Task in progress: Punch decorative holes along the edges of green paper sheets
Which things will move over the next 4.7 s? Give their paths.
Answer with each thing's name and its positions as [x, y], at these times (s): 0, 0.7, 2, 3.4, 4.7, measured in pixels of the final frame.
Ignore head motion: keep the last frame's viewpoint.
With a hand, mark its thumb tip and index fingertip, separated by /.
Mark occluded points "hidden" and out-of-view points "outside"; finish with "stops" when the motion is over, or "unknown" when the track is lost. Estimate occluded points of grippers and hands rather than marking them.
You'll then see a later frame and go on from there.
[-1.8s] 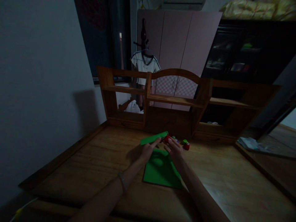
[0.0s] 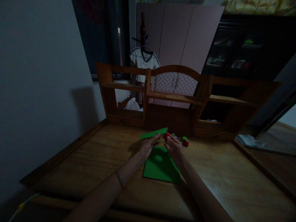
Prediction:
green paper sheet: [154, 133] [153, 134] [149, 129] [147, 131] [147, 132]
left hand: [158, 137]/[160, 135] [159, 138]/[161, 137] [155, 132]/[157, 142] [151, 131]/[153, 140] [159, 138]/[163, 139]
right hand: [168, 138]/[168, 135] [168, 139]/[167, 134] [174, 136]/[171, 135] [155, 152]/[156, 152] [172, 136]/[168, 136]

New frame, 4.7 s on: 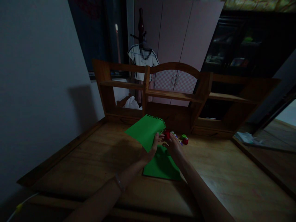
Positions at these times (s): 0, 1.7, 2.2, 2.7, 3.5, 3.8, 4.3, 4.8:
green paper sheet: [146, 131] hidden [150, 131] [147, 134] [141, 139] stops

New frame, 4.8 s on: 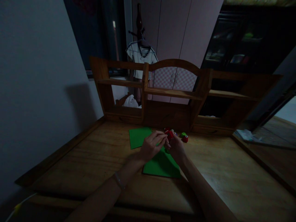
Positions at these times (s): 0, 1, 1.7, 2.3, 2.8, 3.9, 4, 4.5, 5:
green paper sheet: [140, 137] [140, 137] [140, 137] [140, 137] [140, 137] [155, 128] [156, 129] [169, 131] [171, 126]
red craft punch: [170, 134] [170, 134] [170, 134] [171, 134] [172, 133] [167, 134] [168, 133] [171, 132] [179, 127]
left hand: [165, 140]/[168, 136] [165, 142]/[170, 136] [165, 142]/[170, 136] [164, 139]/[169, 132] [158, 133]/[159, 127] [145, 134]/[151, 128] [149, 136]/[156, 129] [158, 152]/[165, 140] [164, 132]/[168, 135]
right hand: [173, 131]/[168, 136] [173, 131]/[168, 135] [173, 131]/[168, 135] [174, 133]/[172, 135] [175, 131]/[171, 133] [170, 136]/[169, 132] [173, 136]/[171, 133] [175, 133]/[172, 130] [182, 129]/[179, 126]

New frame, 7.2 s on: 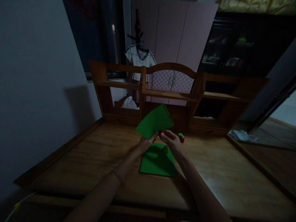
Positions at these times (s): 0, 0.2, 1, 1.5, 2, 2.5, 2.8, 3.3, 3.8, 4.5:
green paper sheet: [155, 121] [155, 121] [155, 121] [156, 122] [161, 125] [157, 123] [156, 123] [158, 122] stops
right hand: [163, 136]/[164, 132] [165, 135]/[166, 131] [165, 134]/[166, 133] [165, 134]/[165, 136] [166, 135]/[167, 136] [166, 134]/[167, 137] [163, 134]/[164, 137] [163, 135]/[163, 137] [163, 135]/[163, 137] [165, 135]/[166, 138]

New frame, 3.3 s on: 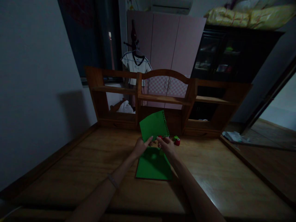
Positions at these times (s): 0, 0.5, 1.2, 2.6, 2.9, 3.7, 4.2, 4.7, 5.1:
green paper sheet: [154, 126] [154, 127] [154, 127] [155, 126] [154, 125] [149, 127] [149, 127] [147, 136] [146, 134]
red craft punch: [160, 138] [161, 139] hidden [159, 141] [158, 139] [155, 142] stops
left hand: [153, 138]/[153, 141] [152, 138]/[153, 138] [153, 139]/[155, 139] [150, 136]/[151, 136] [157, 141]/[159, 141] [152, 138]/[155, 138] [152, 137]/[155, 137] [153, 139]/[156, 143] [153, 137]/[155, 139]
right hand: [159, 138]/[159, 141] [159, 138]/[159, 141] [160, 138]/[162, 141] [160, 139]/[160, 140] [160, 138]/[159, 139] [156, 142]/[156, 143] [156, 142]/[157, 142] [154, 144]/[154, 143] [154, 144]/[156, 145]

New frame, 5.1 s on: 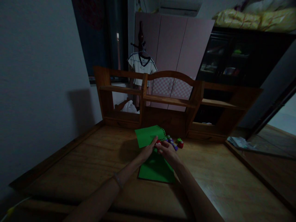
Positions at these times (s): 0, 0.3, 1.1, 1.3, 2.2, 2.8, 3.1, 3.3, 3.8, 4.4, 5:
green paper sheet: [149, 135] [147, 134] [142, 136] [143, 137] [153, 136] [155, 135] [158, 137] stops
left hand: [156, 138]/[158, 140] [154, 136]/[159, 141] [149, 134]/[155, 139] [150, 135]/[154, 141] [158, 140]/[159, 143] [160, 142]/[160, 142] [160, 141]/[160, 140] [159, 141]/[160, 140] [160, 142]/[160, 140] stops
right hand: [158, 145]/[160, 146] [155, 148]/[155, 145] [166, 138]/[163, 139] [165, 138]/[162, 138] [164, 140]/[164, 142] [166, 139]/[165, 141] [165, 139]/[166, 142] [165, 139]/[166, 142] [163, 140]/[163, 141] [163, 141]/[167, 147] [164, 141]/[166, 146]

